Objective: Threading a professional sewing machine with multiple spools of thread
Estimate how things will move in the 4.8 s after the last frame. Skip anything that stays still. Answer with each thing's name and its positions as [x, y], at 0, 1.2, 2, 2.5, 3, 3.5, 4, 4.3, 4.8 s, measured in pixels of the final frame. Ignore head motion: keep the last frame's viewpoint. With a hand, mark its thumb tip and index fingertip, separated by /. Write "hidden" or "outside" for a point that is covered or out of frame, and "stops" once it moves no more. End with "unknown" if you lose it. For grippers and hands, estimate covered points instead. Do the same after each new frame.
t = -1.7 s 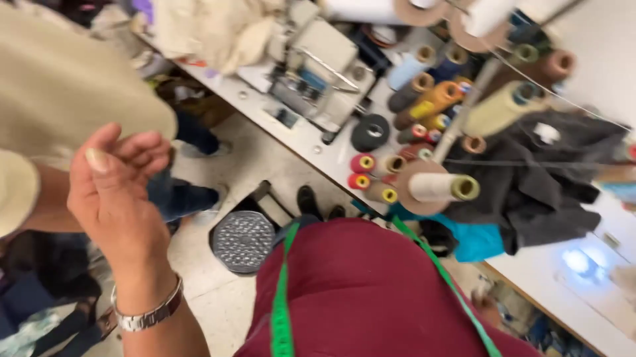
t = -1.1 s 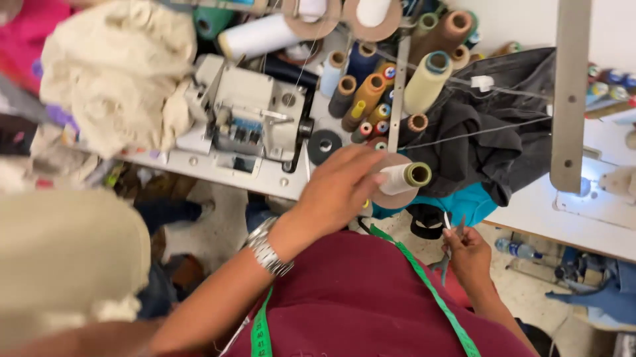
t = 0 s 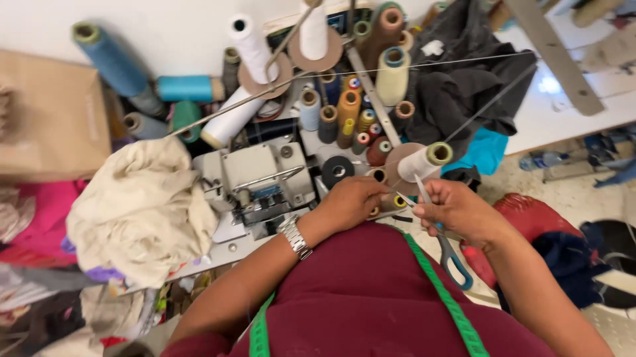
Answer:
blue-handled scissors: [437, 233] [373, 248] [166, 65] outside [162, 31] [420, 301] [439, 251] [546, 113] [444, 71]
left hand: [389, 198]/[390, 197] outside outside outside [153, 43]/[158, 40] [160, 178]/[158, 174] [277, 246]/[279, 243] [310, 264]/[309, 262] [324, 300]/[322, 291]
right hand: [412, 213]/[415, 208] [362, 251]/[359, 237] [206, 68]/[221, 69] outside [257, 83]/[237, 54] [397, 251]/[399, 243] [445, 232]/[451, 225] [528, 119]/[544, 103] [438, 87]/[449, 81]

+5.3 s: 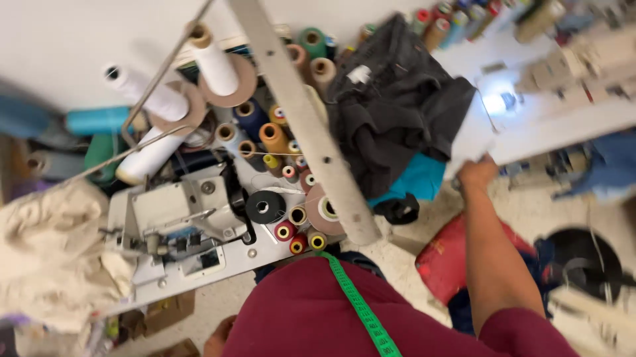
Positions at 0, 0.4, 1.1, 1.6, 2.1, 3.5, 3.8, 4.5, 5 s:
blue-handled scissors: [463, 177] [469, 163] [477, 155] stops
white thread cone with green core: [327, 208] [327, 208] [341, 201] [456, 265] [399, 351] [319, 240] [297, 226] [287, 276] [267, 294]
left hand: [234, 337]/[233, 325] [238, 327]/[233, 319] [259, 301]/[255, 293] [258, 276]/[262, 257] outside [251, 350]/[267, 341] [172, 285]/[176, 285] [49, 251]/[54, 243] [185, 63]/[178, 13]
right hand: [477, 161]/[488, 148] [484, 117]/[489, 109] [346, 226]/[327, 187] [442, 278]/[464, 233] outside/[386, 307] [245, 289]/[317, 215] [237, 288]/[249, 225] [213, 336]/[231, 286] [225, 331]/[244, 280]

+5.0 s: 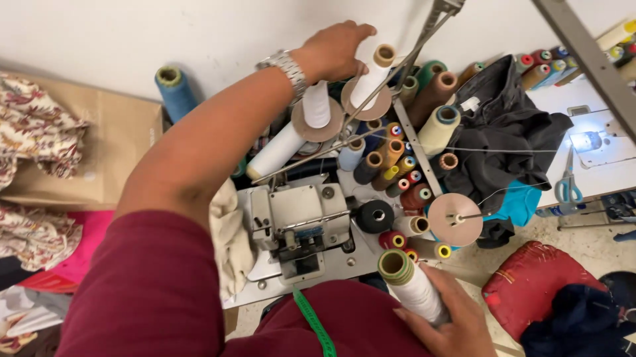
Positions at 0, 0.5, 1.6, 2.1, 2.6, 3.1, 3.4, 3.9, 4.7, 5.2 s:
white thread cone with green core: [412, 288] [449, 289] [334, 281] [442, 279] [407, 302] hidden hidden hidden hidden hidden
white thread cone with brown core: [372, 77] [357, 36] [231, 264] [387, 233] [338, 290] [170, 220] [167, 121] [225, 105] [226, 115] [213, 124]
left hand: [367, 70]/[371, 29] [340, 8]/outside [164, 285]/[143, 216] [280, 303]/[289, 292] [262, 251]/[275, 246] [239, 218]/[221, 200] [215, 120]/[189, 112] [255, 117]/[225, 110] [253, 124]/[229, 111] [239, 120]/[214, 116]
right hand: [400, 313]/[420, 264] [431, 310]/[460, 267] [303, 300]/[305, 220] [412, 283]/[421, 232] [373, 312]/[367, 246] [315, 293]/[313, 249] [368, 281]/[368, 254] [426, 293]/[434, 274] [420, 289]/[424, 270] [418, 286]/[420, 266]

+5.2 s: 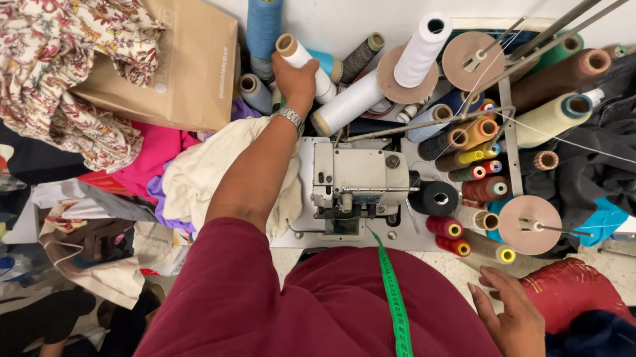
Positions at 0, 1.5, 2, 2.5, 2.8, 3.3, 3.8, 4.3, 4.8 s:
white thread cone with brown core: [305, 67] [319, 84] stops
large white thread cone: [348, 103] [348, 103] [348, 103] [348, 103] [362, 96] [332, 71] [324, 58] [331, 55] [331, 55]
small grey thread cone: hidden hidden hidden hidden hidden [342, 123] [342, 123] [339, 132] [337, 138]
left hand: [316, 64]/[288, 54] [263, 138]/[265, 136] [288, 125]/[267, 121] [300, 122]/[293, 121] [351, 117]/[349, 92] [336, 83]/[337, 67] [332, 57]/[336, 33] [363, 128]/[362, 122] [335, 126]/[327, 129]
right hand: [473, 292]/[482, 273] [464, 282]/[471, 261] [464, 279]/[471, 261] [460, 281]/[466, 262] [465, 287]/[473, 270] [461, 287]/[470, 272] [460, 285]/[467, 269] [461, 286]/[468, 268] [461, 292]/[469, 276]

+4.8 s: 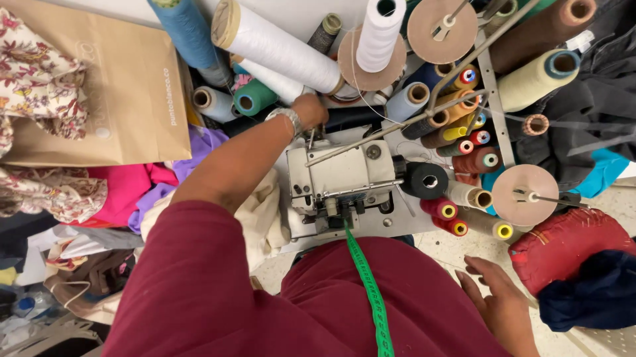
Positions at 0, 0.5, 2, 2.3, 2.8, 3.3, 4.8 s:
small grey thread cone: [316, 129] [314, 119] [314, 119] [305, 120] [305, 117] [304, 119] [318, 113]
left hand: [312, 116]/[305, 120] [315, 143]/[302, 140] [306, 126]/[301, 120] [303, 122]/[291, 118] [285, 112]/[286, 107] [299, 122]/[288, 118] [318, 114]/[315, 112]
right hand: [462, 280]/[469, 262] [461, 278]/[468, 260] [461, 276]/[467, 258] [460, 278]/[466, 259] [460, 277]/[465, 257] [458, 278]/[463, 259] [485, 263]/[487, 240]

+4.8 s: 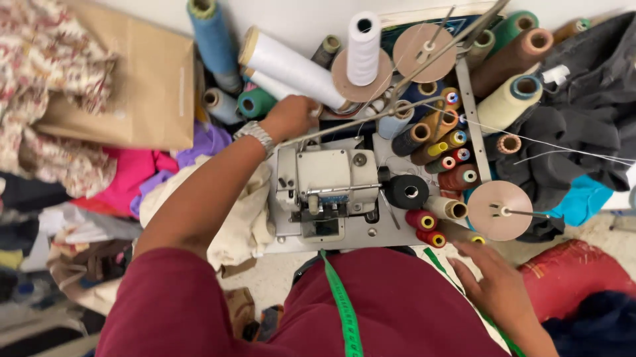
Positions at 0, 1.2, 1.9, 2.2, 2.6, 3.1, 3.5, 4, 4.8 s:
navy thread cone: [336, 123] [182, 130] [423, 211] [451, 208] [498, 219] [506, 231] [527, 222] [483, 254] [533, 255]
small grey thread cone: [313, 119] [300, 121] stops
left hand: [313, 120]/[310, 118] [189, 170]/[197, 157] [349, 265]/[359, 254] [341, 276]/[347, 254] [375, 291]/[382, 285] [401, 305]/[386, 245] [406, 285]/[408, 286] [205, 277]/[221, 283] [386, 302]/[384, 307]
right hand: [454, 267]/[457, 246] [414, 278]/[413, 255] [444, 266]/[415, 233] [492, 270]/[436, 249] [538, 320]/[460, 264] [550, 328]/[479, 238] [568, 317]/[491, 224] [530, 327]/[447, 252] [563, 352]/[484, 254]

